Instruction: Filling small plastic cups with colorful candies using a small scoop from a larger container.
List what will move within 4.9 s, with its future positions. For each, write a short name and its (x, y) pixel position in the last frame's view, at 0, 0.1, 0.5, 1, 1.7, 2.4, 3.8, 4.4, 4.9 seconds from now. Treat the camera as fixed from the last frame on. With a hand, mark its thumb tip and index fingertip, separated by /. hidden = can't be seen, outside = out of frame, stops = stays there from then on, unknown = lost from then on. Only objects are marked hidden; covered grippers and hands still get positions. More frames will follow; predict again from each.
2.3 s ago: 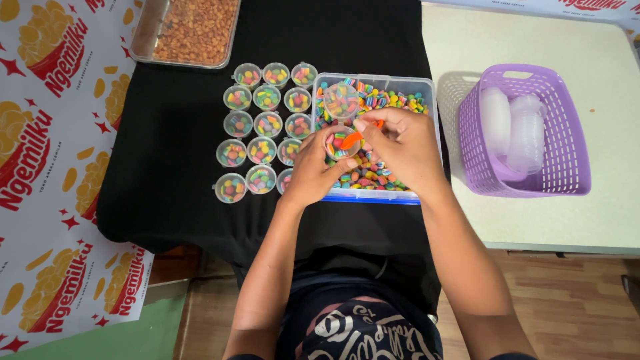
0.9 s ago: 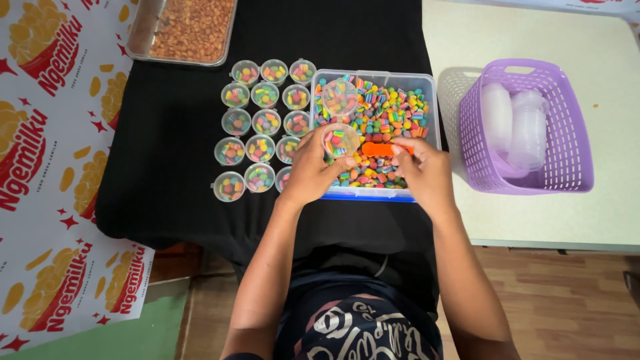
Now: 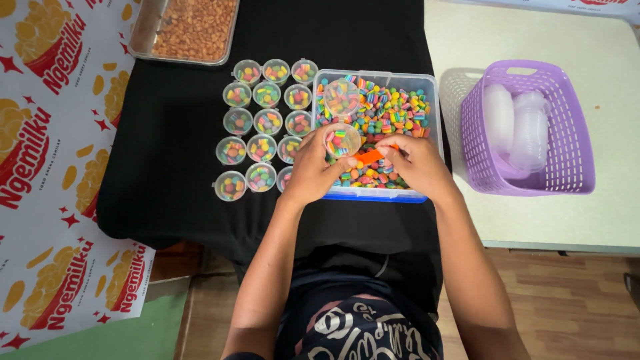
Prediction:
small orange plastic scoop: (375, 155) (376, 155) (383, 153) (382, 156) (380, 154) (392, 141) (360, 140) (360, 141) (394, 136)
right hand: (385, 150)/(376, 148) (387, 149)/(377, 146) (399, 141)/(392, 141) (393, 149)/(386, 143) (392, 146)/(384, 141) (413, 129)/(408, 126) (378, 134)/(364, 133) (380, 135)/(369, 134) (416, 131)/(408, 128)

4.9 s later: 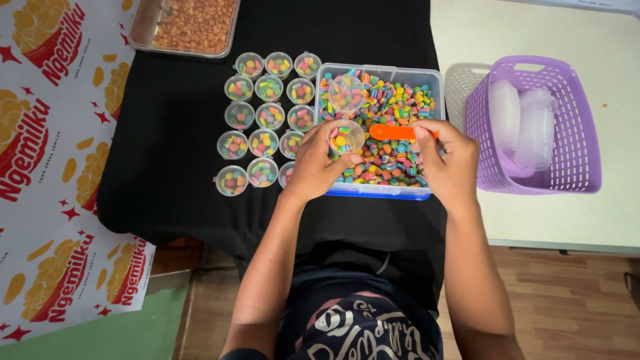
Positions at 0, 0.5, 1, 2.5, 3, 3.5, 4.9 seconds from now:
small orange plastic scoop: (399, 132) (382, 151) (375, 152) (372, 146) (363, 149) (356, 162) (362, 159)
right hand: (421, 127)/(413, 124) (395, 147)/(388, 142) (382, 145)/(372, 144) (385, 141)/(375, 134) (373, 143)/(364, 140) (365, 155)/(355, 153) (374, 147)/(366, 147)

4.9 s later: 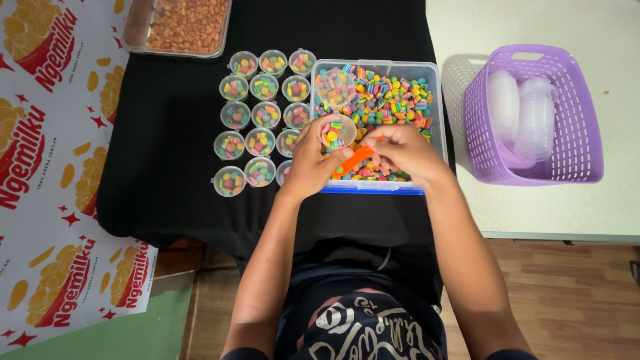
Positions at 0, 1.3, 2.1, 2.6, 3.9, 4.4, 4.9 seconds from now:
small orange plastic scoop: (359, 156) (365, 124) (357, 117) (360, 117) (394, 122) stops
right hand: (370, 143)/(362, 143) (380, 99)/(379, 106) (355, 76)/(376, 105) (357, 74)/(379, 104) (396, 116)/(395, 122) (393, 121)/(388, 120) (401, 116)/(397, 118)

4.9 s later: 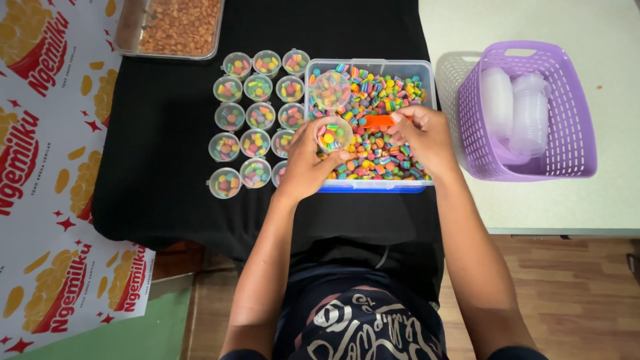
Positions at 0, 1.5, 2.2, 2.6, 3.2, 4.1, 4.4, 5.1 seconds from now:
small clear plastic cup with hinged lid: (334, 135) (333, 136) (333, 137) (334, 137) (333, 137) (333, 137) (340, 141) (342, 146)
small orange plastic scoop: (384, 121) (368, 133) (387, 123) (415, 124) (412, 127) (411, 132) stops
left hand: (352, 154)/(334, 119) (355, 155)/(335, 120) (353, 156)/(334, 120) (354, 155)/(334, 119) (353, 156)/(334, 121) (355, 155)/(335, 119) (355, 164)/(341, 126) (358, 169)/(346, 130)
right hand: (395, 114)/(391, 116) (379, 138)/(375, 133) (421, 120)/(412, 115) (450, 109)/(437, 125) (438, 117)/(431, 124) (449, 115)/(446, 112) (405, 119)/(409, 112) (377, 151)/(372, 95)

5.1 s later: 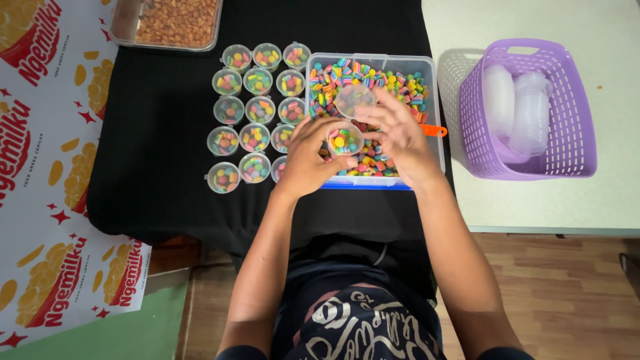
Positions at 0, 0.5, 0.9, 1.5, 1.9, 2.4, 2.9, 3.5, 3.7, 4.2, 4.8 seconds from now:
left hand: (361, 164)/(349, 125) (359, 158)/(347, 124) (361, 162)/(346, 127) (359, 165)/(353, 125) (357, 166)/(354, 131) (357, 161)/(349, 134) (359, 161)/(344, 144) (355, 161)/(343, 143) (355, 161)/(343, 143) (356, 162)/(342, 146) (362, 172)/(346, 127)
right hand: (382, 147)/(376, 90) (342, 154)/(337, 135) (347, 152)/(339, 138) (354, 151)/(346, 137) (354, 150)/(347, 139) (351, 151)/(345, 140) (352, 153)/(347, 141) (352, 153)/(348, 141) (352, 155)/(349, 141) (354, 156)/(349, 143) (349, 159)/(350, 144)

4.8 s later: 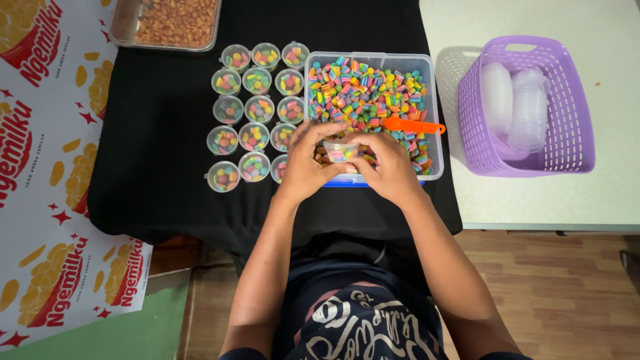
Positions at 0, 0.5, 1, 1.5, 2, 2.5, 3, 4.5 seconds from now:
left hand: (362, 170)/(345, 125) (354, 162)/(346, 142) (353, 161)/(349, 140) (347, 159)/(350, 128) (345, 161)/(330, 110) (341, 164)/(335, 112) (341, 168)/(349, 122) (349, 167)/(349, 141)
right hand: (349, 157)/(350, 142) (350, 157)/(355, 143) (349, 161)/(351, 145) (348, 160)/(350, 145) (348, 161)/(349, 145) (344, 170)/(355, 115) (345, 167)/(346, 140) (346, 164)/(346, 149)

